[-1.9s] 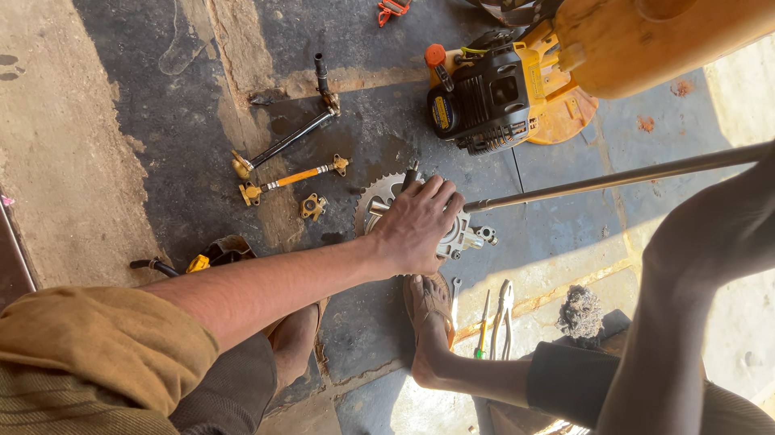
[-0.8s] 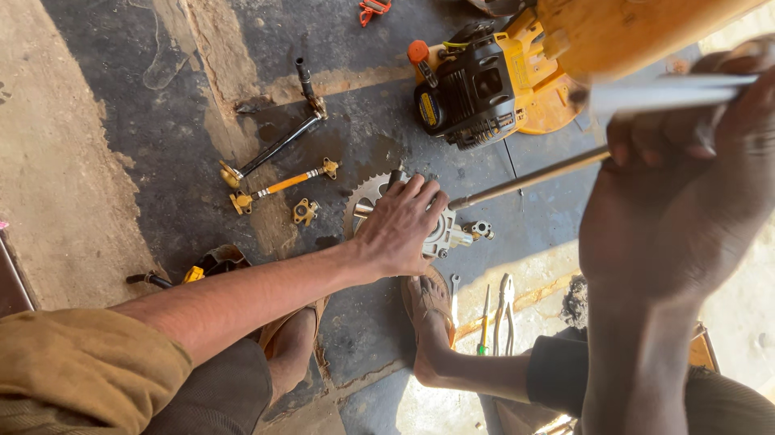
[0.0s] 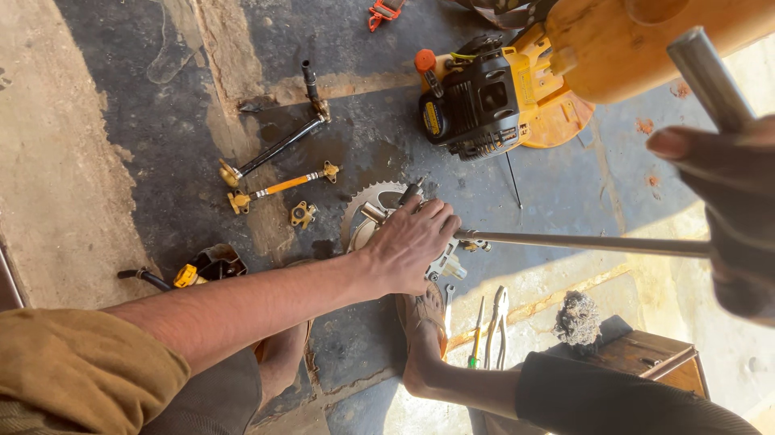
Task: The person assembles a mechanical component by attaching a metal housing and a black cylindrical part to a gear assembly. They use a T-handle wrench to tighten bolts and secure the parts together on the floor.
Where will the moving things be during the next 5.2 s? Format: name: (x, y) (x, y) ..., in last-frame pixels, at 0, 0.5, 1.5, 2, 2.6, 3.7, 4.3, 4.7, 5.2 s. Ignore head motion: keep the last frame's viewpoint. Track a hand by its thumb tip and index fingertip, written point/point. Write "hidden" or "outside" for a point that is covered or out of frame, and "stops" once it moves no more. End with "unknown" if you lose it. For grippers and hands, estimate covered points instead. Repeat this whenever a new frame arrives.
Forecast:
steel T-handle socket wrench: (630, 245) (610, 253) (638, 254) (639, 258) (606, 215) (600, 184) (588, 155) (588, 192) (585, 159)
left hand: (412, 278)/(447, 216) (405, 265)/(441, 220) (403, 271)/(443, 232) (416, 301)/(451, 226) (422, 299)/(435, 213) (428, 298)/(436, 193) stops
right hand: (671, 196)/(691, 209) (675, 254)/(723, 266) (689, 211)/(699, 225) (675, 172)/(665, 187) (661, 146)/(656, 153) (622, 127)/(605, 127) (689, 102)/(660, 83) (665, 136)/(626, 143) (714, 91)/(669, 63)

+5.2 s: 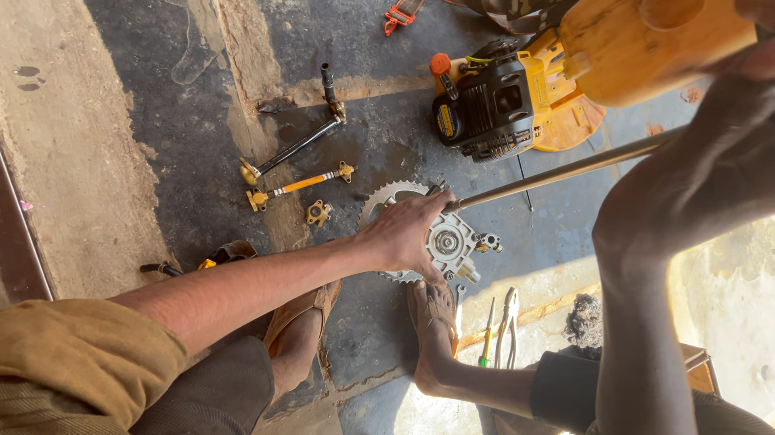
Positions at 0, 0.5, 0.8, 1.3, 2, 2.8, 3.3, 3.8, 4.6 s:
steel T-handle socket wrench: (605, 158) (601, 159) (562, 175) (598, 149) (589, 176) (576, 182) (581, 180) (584, 183) (580, 169)
left hand: (440, 293)/(445, 190) (439, 291)/(442, 189) (439, 292)/(444, 190) (440, 290)/(442, 188) (443, 289)/(447, 196) (439, 288)/(444, 194) (443, 288)/(442, 205) (445, 289)/(444, 215) (436, 291)/(444, 207)
right hand: (734, 93)/(688, 67) (685, 95)/(640, 119) outside/(674, 150) (660, 110)/(672, 102) (719, 127)/(679, 97) (625, 161)/(675, 142) (735, 144)/(667, 148) (713, 152)/(657, 146) (632, 157)/(658, 141)

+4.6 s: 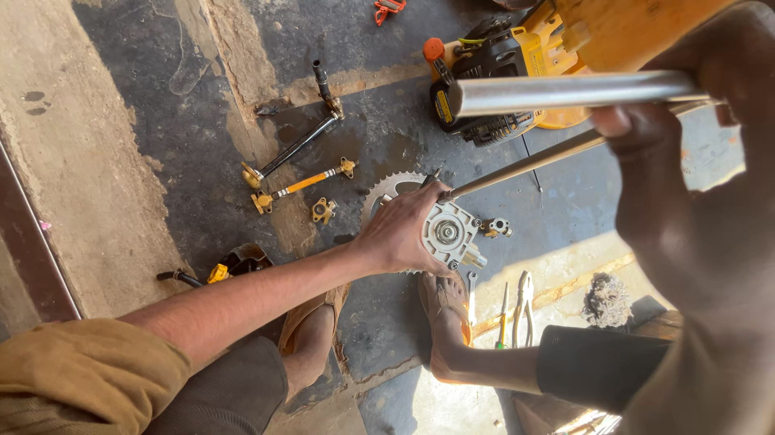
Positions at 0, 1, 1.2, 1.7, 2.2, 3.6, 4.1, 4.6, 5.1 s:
steel T-handle socket wrench: (575, 145) (574, 228) (569, 236) (560, 236) (541, 210) (557, 201) (534, 243) (533, 227) (515, 219)
left hand: (446, 280)/(447, 195) (439, 281)/(458, 200) (439, 279)/(458, 200) (437, 270)/(457, 199) (437, 270)/(458, 199) (431, 267)/(463, 197) (430, 269)/(462, 196) (432, 272)/(462, 202) (438, 277)/(462, 203)
right hand: (627, 129)/(656, 109) (668, 220)/(671, 208) (643, 234)/(637, 205) (617, 193)/(603, 162) (714, 153)/(652, 110) (638, 103)/(651, 86) (698, 204)/(604, 262) outside/(656, 239) (626, 283)/(688, 128)

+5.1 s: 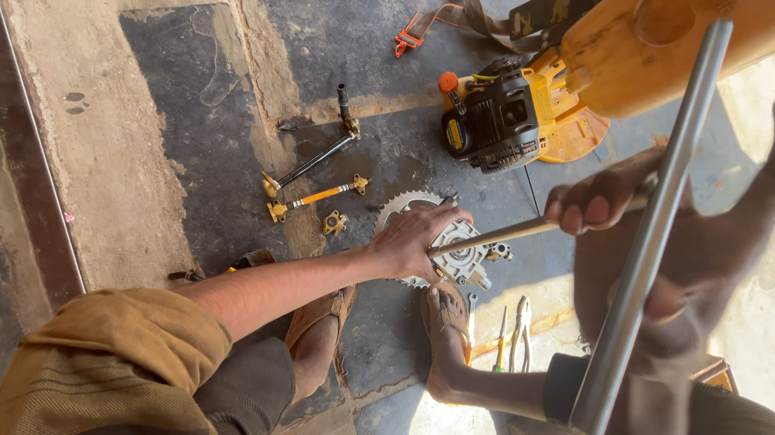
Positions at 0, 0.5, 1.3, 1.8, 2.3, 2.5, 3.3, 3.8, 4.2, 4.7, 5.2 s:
steel T-handle socket wrench: (539, 225) (543, 245) (536, 280) (561, 282) (565, 275) (565, 276) (629, 245) (623, 248) (621, 243) (611, 218) (609, 199)
silver metal housing and toothed gear assembly: (441, 242) (440, 241) (432, 232) (427, 229) stops
left hand: (441, 295)/(469, 224) (444, 299)/(469, 226) (464, 270)/(448, 202) (463, 254)/(439, 197) (463, 254)/(440, 197) (463, 253)/(436, 195) (451, 254)/(433, 191) stops
right hand: (636, 279)/(685, 155) (555, 225)/(594, 221) (625, 241)/(563, 250) (678, 229)/(582, 250) (638, 218)/(585, 232) (638, 220)/(589, 217) outside/(772, 151) outside/(743, 169) outside/(752, 172) (767, 172)/(743, 147) (765, 159)/(688, 165)

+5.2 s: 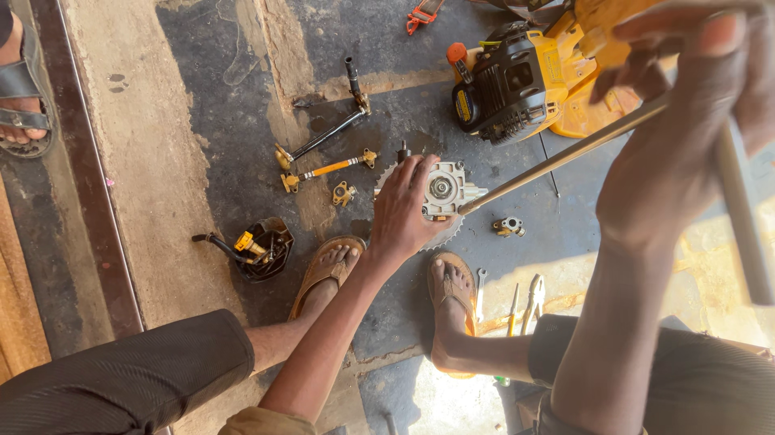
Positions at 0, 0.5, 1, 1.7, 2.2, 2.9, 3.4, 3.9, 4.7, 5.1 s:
steel T-handle socket wrench: (593, 140) (576, 160) (564, 172) (595, 165) (587, 126) (586, 88) (594, 100) (580, 123) (603, 120) (567, 92)
left hand: (452, 219)/(433, 157) (459, 219)/(450, 160) (455, 224)/(449, 164) (456, 218)/(452, 161) (461, 224)/(455, 162) (459, 222)/(458, 165) (456, 224)/(457, 167) (451, 228)/(456, 170) (476, 241)/(463, 155) (474, 222)/(423, 157)
right hand: (755, 78)/(676, 96) (705, 57)/(633, 105) (606, 169)/(630, 133) (768, 76)/(724, 106) (761, 37)/(714, 99) outside (629, 19)/(650, 42) (598, 48)/(661, 73) outside/(716, 53) outside/(674, 56)

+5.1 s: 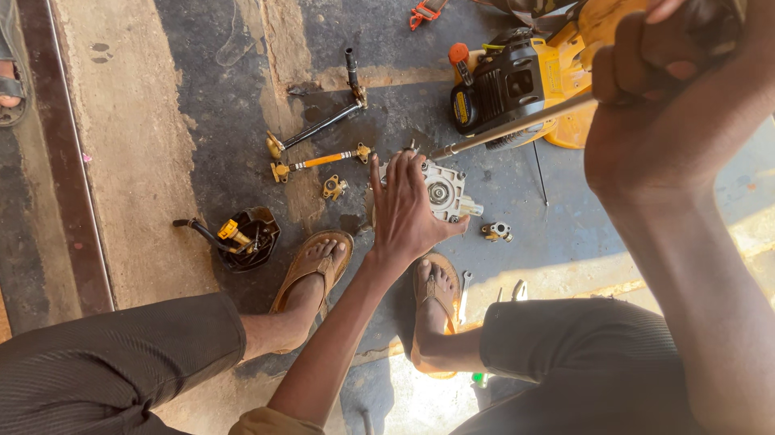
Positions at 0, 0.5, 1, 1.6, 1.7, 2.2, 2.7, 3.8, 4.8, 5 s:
steel T-handle socket wrench: (569, 105) (556, 113) (567, 113) (576, 89) (577, 96) (552, 113) (545, 121) (560, 142) (633, 186) (579, 241)
silver metal housing and toothed gear assembly: (425, 196) (428, 200) (429, 200) (430, 201) (430, 200) (428, 201) (427, 204) stops
left hand: (464, 226)/(417, 157) (462, 238)/(423, 160) (462, 237)/(429, 166) (461, 236)/(427, 165) (461, 236)/(426, 163) (455, 239)/(426, 161) (460, 253)/(428, 169) (459, 250)/(439, 177) (453, 254)/(430, 172) (450, 253)/(430, 174)
right hand: (737, 8)/(676, 78) (713, 3)/(652, 81) (718, 13)/(674, 73) (695, 2)/(653, 82) (694, 3)/(653, 80) (616, 25)/(594, 79) (581, 58)/(561, 70) (624, 125)/(631, 104) (732, 130)/(688, 159) (584, 193)/(572, 211)

